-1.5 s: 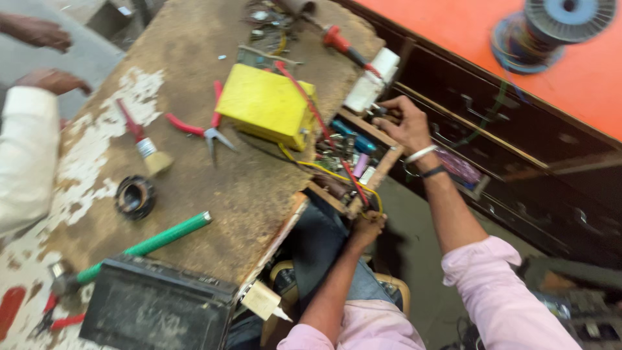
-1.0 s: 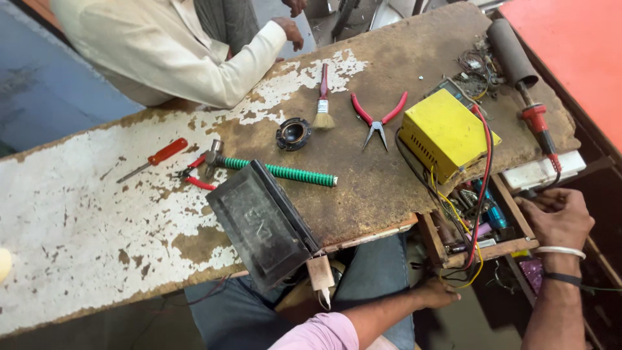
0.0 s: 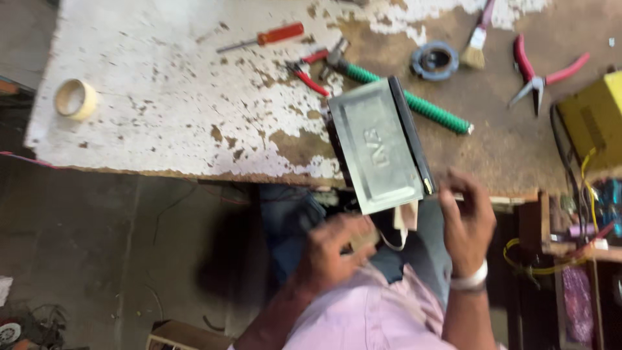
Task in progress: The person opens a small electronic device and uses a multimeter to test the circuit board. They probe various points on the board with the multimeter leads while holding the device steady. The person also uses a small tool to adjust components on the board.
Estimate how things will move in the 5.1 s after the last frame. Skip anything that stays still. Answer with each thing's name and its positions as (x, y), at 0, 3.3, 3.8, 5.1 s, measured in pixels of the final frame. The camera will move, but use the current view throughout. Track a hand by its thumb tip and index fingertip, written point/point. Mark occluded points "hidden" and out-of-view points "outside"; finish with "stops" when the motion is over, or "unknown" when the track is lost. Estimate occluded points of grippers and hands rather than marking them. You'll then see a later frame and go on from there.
black DVD player chassis: (386, 144) (377, 147) (362, 140) (358, 145)
wooden tool drawer: (581, 226) (593, 251) (586, 269) (582, 273)
blue-handled screwdriver: (610, 199) (610, 199) (610, 199) outside
left hand: (376, 249)/(371, 225) (348, 131)/(335, 105) (354, 124)/(337, 114) (347, 141)/(334, 124)
right hand: (444, 194)/(454, 175) (606, 282)/(589, 277) outside/(614, 312) outside

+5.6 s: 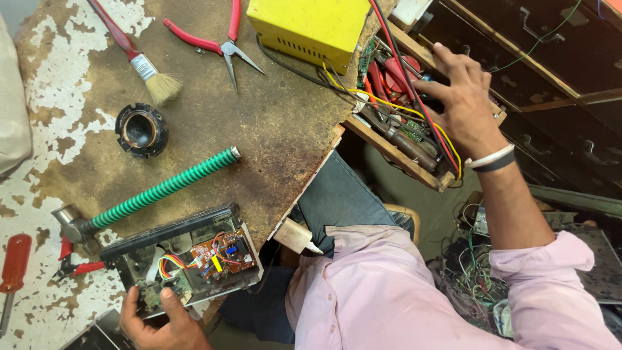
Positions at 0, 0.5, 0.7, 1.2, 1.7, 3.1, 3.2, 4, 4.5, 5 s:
blue-handled screwdriver: (426, 80) (437, 89) (433, 78) (435, 92) (435, 92) hidden hidden (423, 110) (432, 110) (427, 98)
left hand: (169, 291)/(138, 295) (171, 290)/(140, 292) (165, 292)/(133, 294) (164, 290)/(138, 293) (154, 297)/(126, 298) (150, 304)/(114, 304) (150, 303)/(115, 304) (153, 298)/(116, 300) (151, 300)/(118, 297) (157, 298)/(128, 292)
right hand: (416, 110)/(416, 87) (435, 120)/(437, 110) (443, 98)/(442, 88) (516, 105)/(485, 119) (502, 101)/(504, 94) (432, 104)/(436, 97) (427, 105)/(432, 97) (417, 109)/(427, 95) (432, 120)/(445, 106) (434, 114)/(447, 97)

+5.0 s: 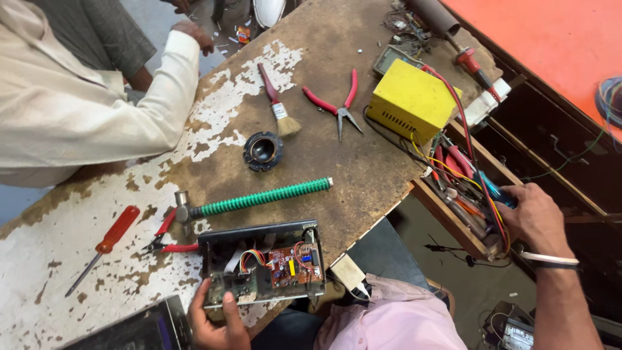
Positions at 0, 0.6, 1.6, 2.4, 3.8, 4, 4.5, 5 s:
blue-handled screwdriver: (490, 188) (542, 151) hidden (489, 180) stops
left hand: (228, 295)/(206, 283) (220, 292)/(199, 286) (233, 294)/(212, 283) (237, 290)/(210, 282) (240, 288)/(218, 280) (236, 286)/(214, 278) (235, 286)/(211, 277) (228, 282)/(209, 277)
right hand: (495, 204)/(508, 192) (590, 161)/(580, 167) (488, 166)/(486, 157) (565, 189)/(560, 192) (482, 214)/(480, 187) (481, 199)/(482, 169) (487, 216)/(467, 189) (469, 206)/(454, 192)

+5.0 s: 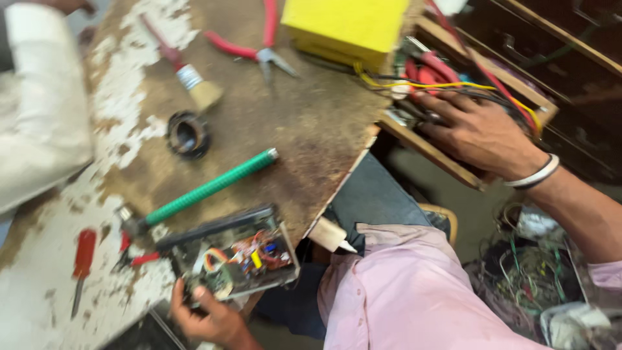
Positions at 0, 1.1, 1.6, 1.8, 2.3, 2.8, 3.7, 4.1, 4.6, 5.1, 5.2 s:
black DVD player chassis: (231, 257) (228, 267) (219, 276) (219, 278) (225, 258) (238, 265) (227, 249) (233, 243) stops
yellow tweezers: hidden (343, 250) hidden hidden hidden hidden (348, 192) (316, 217) (322, 229) (320, 234) (320, 235)
left hand: (200, 285)/(183, 282) (191, 304)/(172, 296) (174, 315)/(157, 306) (173, 315)/(158, 305) (185, 305)/(168, 302) (204, 307)/(186, 307) (303, 243)/(238, 232) (302, 235)/(256, 226) (299, 234)/(260, 226) stops
right hand: (443, 139)/(425, 124) (342, 222)/(339, 220) unknown

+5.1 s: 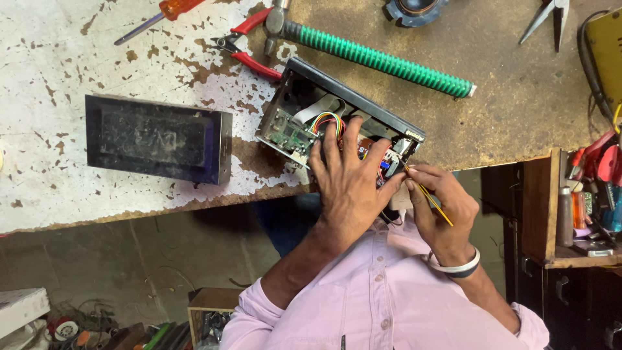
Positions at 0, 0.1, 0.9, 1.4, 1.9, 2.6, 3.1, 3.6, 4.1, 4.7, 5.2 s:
yellow tweezers: (429, 197) (427, 198) (428, 193) (445, 170) (446, 162) (445, 166) (429, 187) (431, 192) (435, 191) (441, 175) (450, 179)
left hand: (402, 177)/(386, 142) (401, 177)/(384, 141) (401, 176)/(378, 142) (404, 172)/(373, 143) (402, 171)/(373, 143) (402, 174)/(371, 144) (399, 173)/(374, 144) (402, 177)/(377, 146) (405, 173)/(382, 144) (407, 178)/(383, 147) (405, 190)/(381, 135)
right hand: (409, 181)/(415, 172) (409, 181)/(414, 173) (407, 179)/(412, 170) (417, 164)/(416, 158) (421, 157)/(417, 153) (422, 157)/(419, 156) (405, 179)/(408, 168) (412, 181)/(413, 171) (413, 182)/(418, 170) (417, 172)/(412, 166) (431, 173)/(426, 165)

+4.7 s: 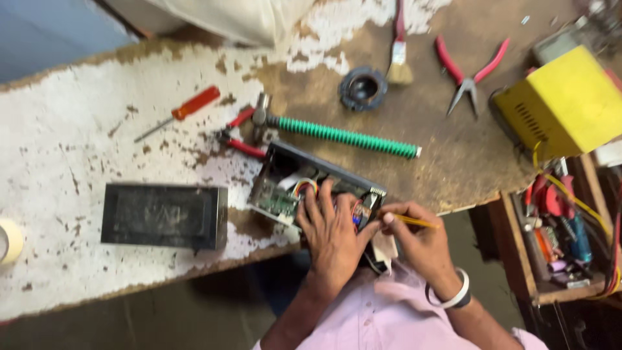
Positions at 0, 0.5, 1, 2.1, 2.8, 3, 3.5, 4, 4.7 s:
yellow tweezers: (408, 220) (416, 222) (417, 221) (399, 231) (398, 230) (400, 228) (400, 233) (397, 238) (420, 218)
brown circuit board: hidden hidden (342, 218) (343, 203) stops
left hand: (378, 226)/(352, 202) (376, 236)/(346, 192) (337, 237)/(339, 191) (344, 225)/(342, 181) (346, 217)/(339, 180) (345, 217)/(338, 179) (346, 217)/(339, 179) (347, 217)/(338, 179) (344, 218)/(334, 170)
right hand: (387, 220)/(383, 214) (399, 219)/(394, 213) (397, 220)/(391, 218) (376, 232)/(376, 222) (374, 226)/(374, 219) (376, 227)/(375, 219) (372, 228)/(375, 220) (371, 225)/(375, 222) (393, 214)/(397, 206)

